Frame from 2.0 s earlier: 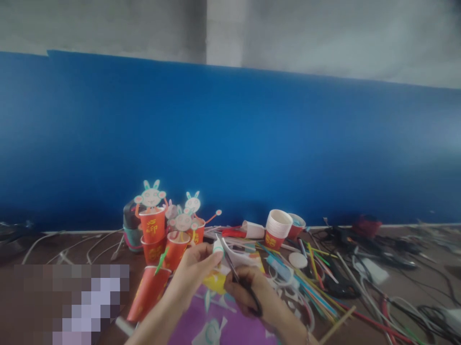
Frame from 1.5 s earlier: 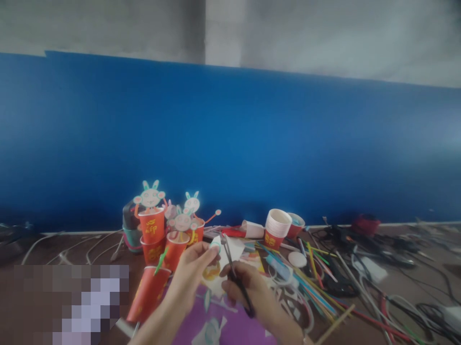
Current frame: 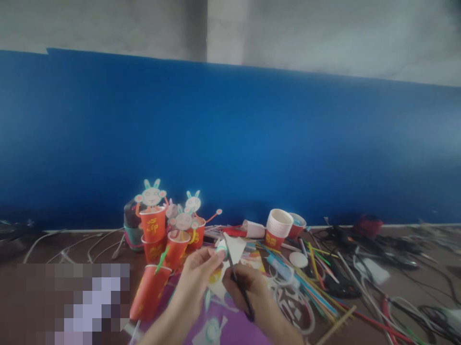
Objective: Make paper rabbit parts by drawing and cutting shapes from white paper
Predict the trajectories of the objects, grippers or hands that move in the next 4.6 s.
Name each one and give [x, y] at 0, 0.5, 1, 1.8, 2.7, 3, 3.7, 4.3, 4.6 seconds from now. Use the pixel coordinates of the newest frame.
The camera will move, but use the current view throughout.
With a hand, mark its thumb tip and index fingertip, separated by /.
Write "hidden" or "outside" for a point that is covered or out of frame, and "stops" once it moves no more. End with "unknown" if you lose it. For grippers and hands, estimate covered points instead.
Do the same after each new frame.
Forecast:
black-handled scissors: [236, 277] [237, 277] [236, 279] [234, 284] [236, 278] [236, 278] [237, 285] [241, 278] [247, 282]
white paper sheet: [230, 255] [228, 259] [226, 259] [225, 261] [227, 258] [227, 258] [227, 261] [229, 264] [229, 273]
small paper rabbit ear: [221, 248] [221, 249] [218, 255] [212, 259] [216, 254] [216, 254] [213, 258] [213, 266] [211, 279]
left hand: [225, 250]/[218, 264] [224, 249]/[219, 263] [222, 252]/[217, 264] [219, 258]/[210, 265] [222, 253]/[216, 261] [221, 253]/[215, 257] [219, 259]/[212, 264] [214, 259]/[211, 265] [210, 293]/[209, 299]
right hand: [217, 281]/[227, 288] [219, 284]/[229, 292] [220, 289]/[227, 296] [222, 299]/[228, 303] [220, 290]/[228, 295] [221, 291]/[228, 296] [224, 297]/[228, 303] [236, 286]/[234, 279] [248, 296]/[250, 287]

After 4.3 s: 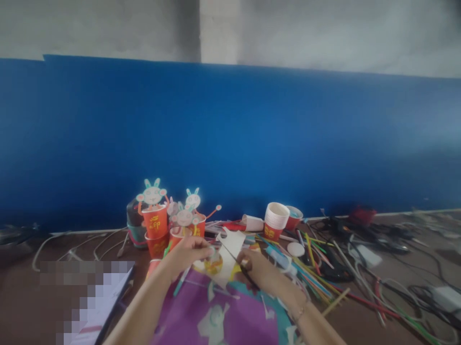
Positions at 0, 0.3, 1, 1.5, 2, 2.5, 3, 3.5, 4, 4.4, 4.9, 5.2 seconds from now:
black-handled scissors: [241, 266] [247, 270] [261, 295] stops
white paper sheet: [229, 253] [223, 290] stops
small paper rabbit ear: [214, 256] [213, 268] hidden hidden hidden hidden hidden [201, 312] stops
white and pink marker: [226, 293] [226, 293] [226, 293] hidden hidden hidden hidden hidden [212, 279] [220, 283] [226, 280] [253, 256]
paper rabbit head cutout: [214, 320] [214, 320] [214, 320] [214, 320] [212, 337] outside outside outside stops
left hand: [215, 249]/[212, 255] [213, 281]/[212, 286] [203, 316]/[206, 322] [188, 326]/[212, 303] [197, 336]/[217, 314] [199, 330]/[214, 310] [203, 328]/[215, 317] [187, 321]/[202, 309] [186, 330]/[206, 318] [197, 340]/[213, 339] [199, 338]/outside outside
right hand: [237, 274]/[235, 268] [248, 283]/[250, 275] [260, 297]/[259, 276] unknown

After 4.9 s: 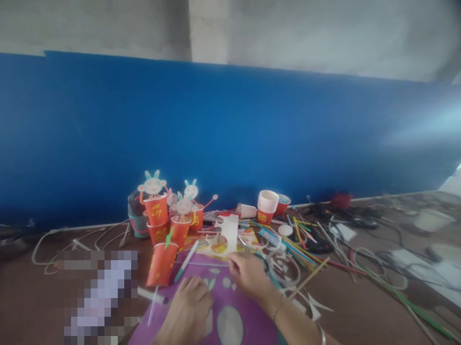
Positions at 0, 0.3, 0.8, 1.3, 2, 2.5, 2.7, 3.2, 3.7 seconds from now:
white and teal marker: [187, 261] [187, 261] [187, 261] [187, 261] [187, 261] [187, 261] [188, 256] [206, 260] [227, 269]
white and pink marker: [225, 257] [248, 235] [245, 238] hidden hidden hidden hidden hidden hidden
left hand: [204, 303]/[210, 314] [228, 331]/[227, 335] [230, 326]/[224, 326] [231, 324]/[225, 326] [230, 322]/[224, 324] [196, 295]/[210, 274] [175, 286]/[191, 261] [188, 289]/[198, 268] [212, 291]/[217, 275]
right hand: [232, 261]/[226, 263] [251, 237]/[244, 236] [247, 248]/[241, 248] [235, 245]/[231, 248] [251, 249]/[242, 239] [244, 249]/[234, 242] [243, 250]/[233, 242] [226, 257]/[220, 255] [219, 264]/[205, 262]

